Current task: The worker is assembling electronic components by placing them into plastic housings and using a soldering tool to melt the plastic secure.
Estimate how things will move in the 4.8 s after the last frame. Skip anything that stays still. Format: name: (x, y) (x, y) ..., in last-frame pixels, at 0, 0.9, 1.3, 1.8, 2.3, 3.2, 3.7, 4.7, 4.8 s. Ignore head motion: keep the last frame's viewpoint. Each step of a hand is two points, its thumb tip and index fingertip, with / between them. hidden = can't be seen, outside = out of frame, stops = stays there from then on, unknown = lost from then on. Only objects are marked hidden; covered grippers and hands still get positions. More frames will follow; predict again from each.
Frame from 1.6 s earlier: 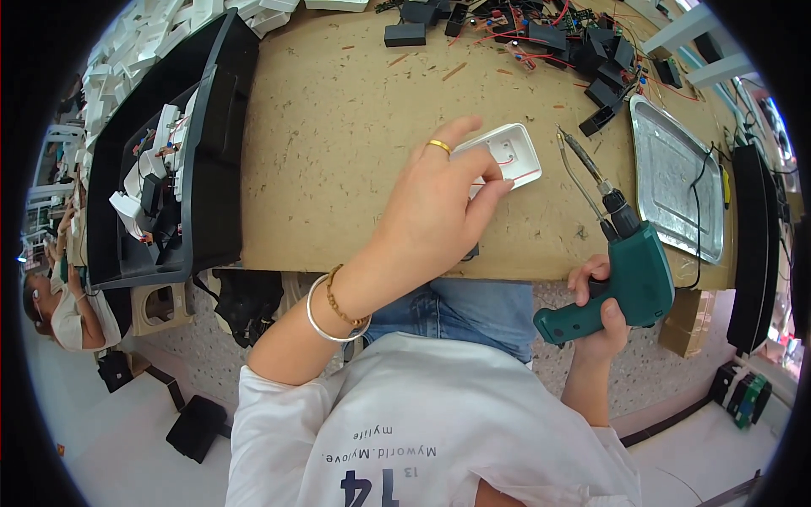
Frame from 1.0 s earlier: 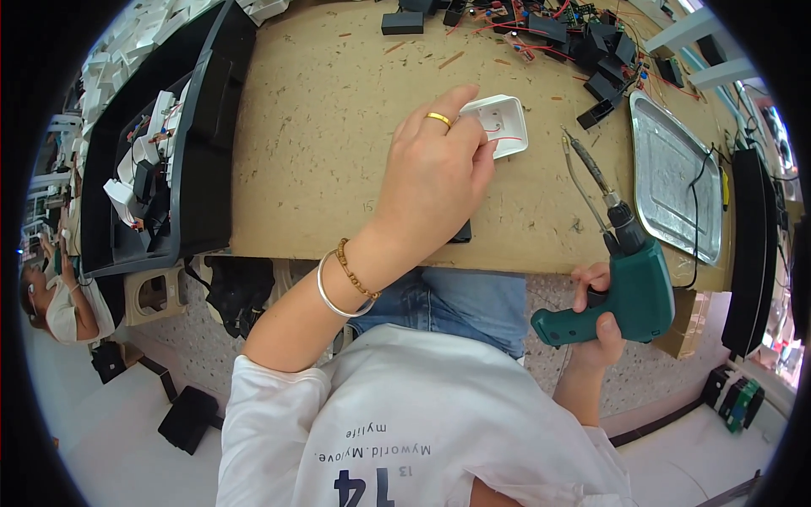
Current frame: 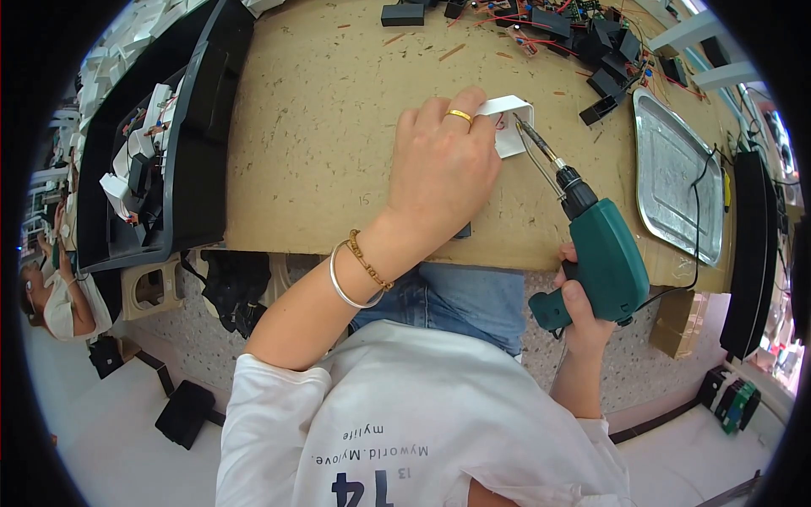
green soldering gun: (603, 251) (602, 244) (597, 240) (600, 238) (601, 237) (622, 256) (624, 257) (631, 233) (636, 227)
right hand: (565, 285)/(572, 248) (563, 281)/(569, 241) (562, 276)/(575, 237) (563, 273)/(575, 238) (566, 269)/(573, 243) (591, 292)/(586, 252) (592, 293)/(588, 253) (611, 265)/(601, 222) (614, 260)/(605, 213)

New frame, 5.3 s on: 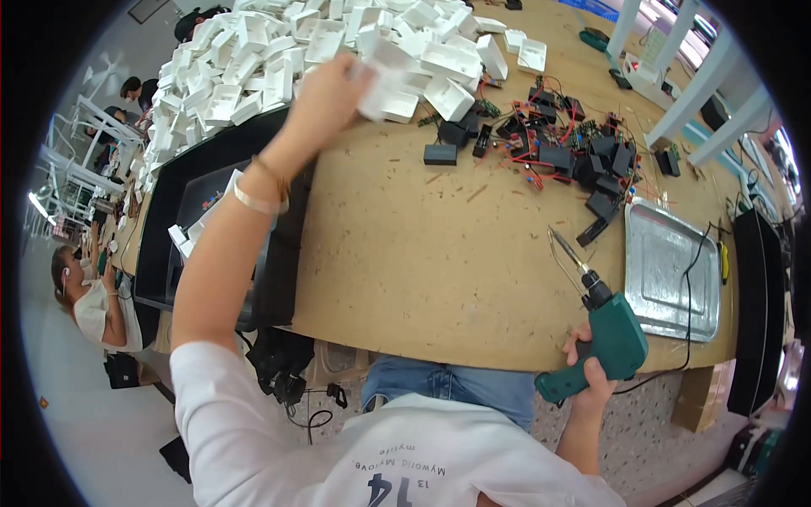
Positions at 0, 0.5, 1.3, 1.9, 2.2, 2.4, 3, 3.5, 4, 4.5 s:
green soldering gun: (615, 332) (617, 335) (616, 336) (615, 332) (617, 331) (616, 331) (616, 330) (614, 330) (616, 335) (584, 376)
white plastic housing: (383, 76) (460, 243) (460, 243) (460, 243) (460, 243) (460, 243) (460, 243) (460, 243) (496, 270) (500, 269)
black module with wired circuit board: hidden hidden (387, 117) (409, 198) (418, 204) (406, 202) (332, 262) (333, 294) (377, 310) (384, 310)
left hand: (370, 81)/(356, 84) (499, 213)/(487, 192) (382, 51)/(381, 60) (375, 191)/(383, 163) (420, 207)/(437, 165) (424, 203)/(440, 165) (411, 204)/(404, 200) (411, 234)/(405, 237) (481, 276)/(469, 270) (488, 287)/(480, 283)
right hand: (591, 360)/(590, 322) (596, 365)/(588, 332) (595, 365)/(586, 333) (594, 360)/(588, 327) (595, 360)/(591, 324) (595, 359)/(593, 323) (594, 359)/(593, 320) (594, 357)/(589, 323) (594, 364)/(588, 329) (555, 403)/(568, 362)

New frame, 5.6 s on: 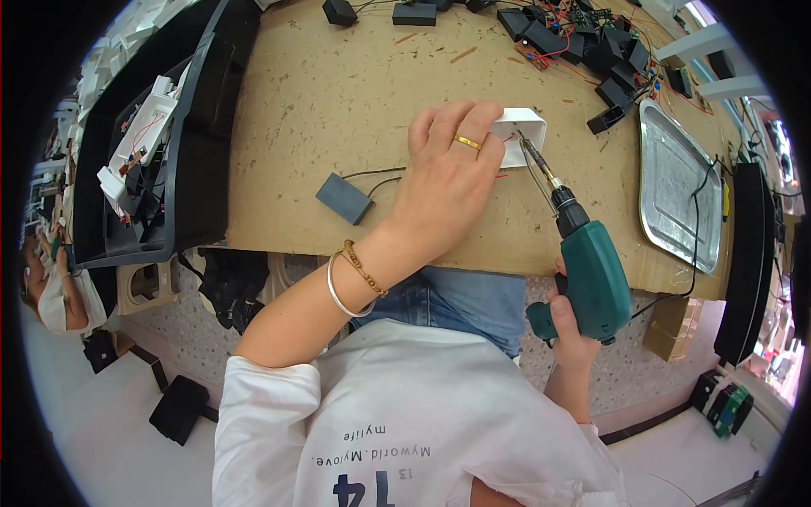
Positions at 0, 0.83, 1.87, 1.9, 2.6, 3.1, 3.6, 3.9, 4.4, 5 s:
white plastic housing: (513, 137) (514, 137) (516, 136) (516, 136) (515, 136) (505, 137) (496, 138) (505, 137) (518, 130) (528, 132)
black module with wired circuit board: (345, 199) (344, 199) (345, 198) (345, 198) (345, 198) (345, 198) (457, 179) (350, 193) (361, 192) (368, 190)
left hand: (489, 167)/(487, 150) (487, 167)/(488, 147) (486, 167)/(489, 156) (485, 168)/(489, 156) (484, 169)/(488, 157) (484, 177)/(485, 158) (452, 191)/(454, 174) (497, 151)/(491, 149) (505, 138)/(495, 135) (512, 138)/(506, 128)

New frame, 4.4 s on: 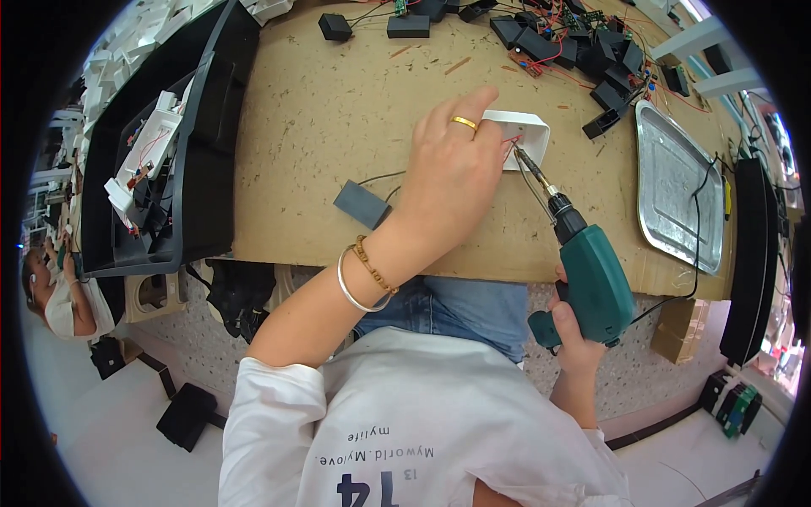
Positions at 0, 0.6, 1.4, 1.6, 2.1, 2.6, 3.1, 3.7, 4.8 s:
green soldering gun: (594, 274) (598, 272) (600, 265) (597, 261) (598, 256) (601, 258) (603, 257) (611, 279) (613, 268)
white plastic housing: (513, 139) (523, 140) (525, 139) (524, 139) (526, 139) (527, 140) (527, 138) (526, 138) (118, 120)
black module with wired circuit board: (362, 204) (367, 203) (368, 203) (368, 204) (369, 203) (371, 204) (372, 203) (371, 204) (135, 193)
left hand: (500, 147)/(490, 145) (508, 147)/(501, 137) (508, 144)/(501, 134) (505, 146)/(503, 131) (508, 144)/(501, 137) (508, 145)/(499, 138) (508, 143)/(505, 134) (507, 146)/(499, 138) (96, 136)/(102, 136)
right hand: (554, 306)/(568, 269) (557, 303)/(567, 268) (556, 294)/(571, 261) (554, 286)/(566, 268) (556, 285)/(568, 262) (558, 286)/(567, 261) (556, 285)/(570, 256) (571, 304)/(581, 262) (580, 293)/(590, 254)

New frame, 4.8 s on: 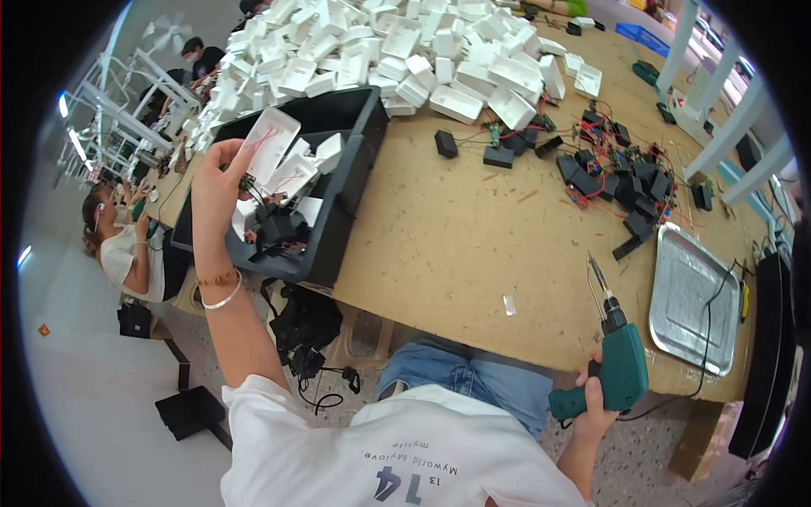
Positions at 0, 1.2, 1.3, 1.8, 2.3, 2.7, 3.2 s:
green soldering gun: (621, 363) (622, 353) (625, 355) (624, 352) (629, 346) (627, 347) (612, 371)
white plastic housing: (267, 144) (296, 181) stops
black module with wired circuit board: (264, 209) (280, 218) stops
white plastic housing: hidden (525, 253) (498, 234) (498, 234) (498, 234) (498, 234) (521, 251)
black module with wired circuit board: (446, 143) (446, 143) (446, 143) (480, 127) (409, 230) (399, 270) (432, 292)
left hand: (252, 147)/(252, 149) (532, 265)/(519, 232) (542, 215)/(514, 182) (486, 126)/(481, 111) (433, 171)/(433, 173) (481, 224)/(470, 225) (517, 274)/(509, 271)
right hand: (591, 381)/(605, 352) (592, 371)/(606, 338) (595, 373)/(608, 341) (593, 368)/(605, 338) (599, 365)/(614, 334) (597, 365)/(614, 334) (582, 391)/(594, 356)

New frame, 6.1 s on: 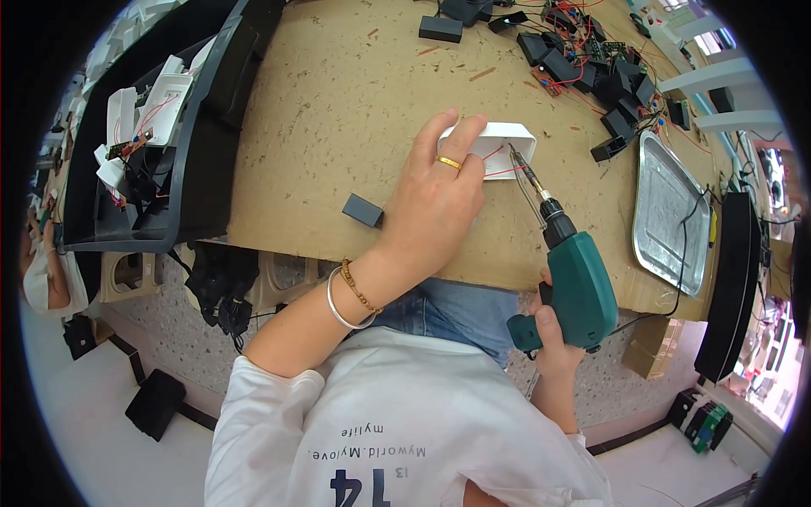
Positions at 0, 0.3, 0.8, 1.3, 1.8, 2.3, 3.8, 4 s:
green soldering gun: (578, 281) (581, 293) (576, 289) (570, 279) (566, 279) (563, 297) (559, 300) (555, 305)
black module with wired circuit board: (364, 210) (363, 210) (364, 210) (363, 210) (362, 209) (365, 207) (355, 212) (343, 217)
left hand: (470, 177)/(465, 179) (475, 176)/(468, 179) (473, 178)/(466, 172) (474, 177)/(463, 169) (473, 173)/(465, 167) (470, 176)/(462, 173) (483, 177)/(478, 170) (469, 194)/(477, 182)
right hand: (538, 308)/(547, 274) (541, 318)/(550, 278) (534, 315)/(547, 278) (528, 308)/(544, 275) (527, 306)/(542, 274) (522, 323)/(537, 290) (518, 320)/(534, 289) (519, 329)/(534, 297)

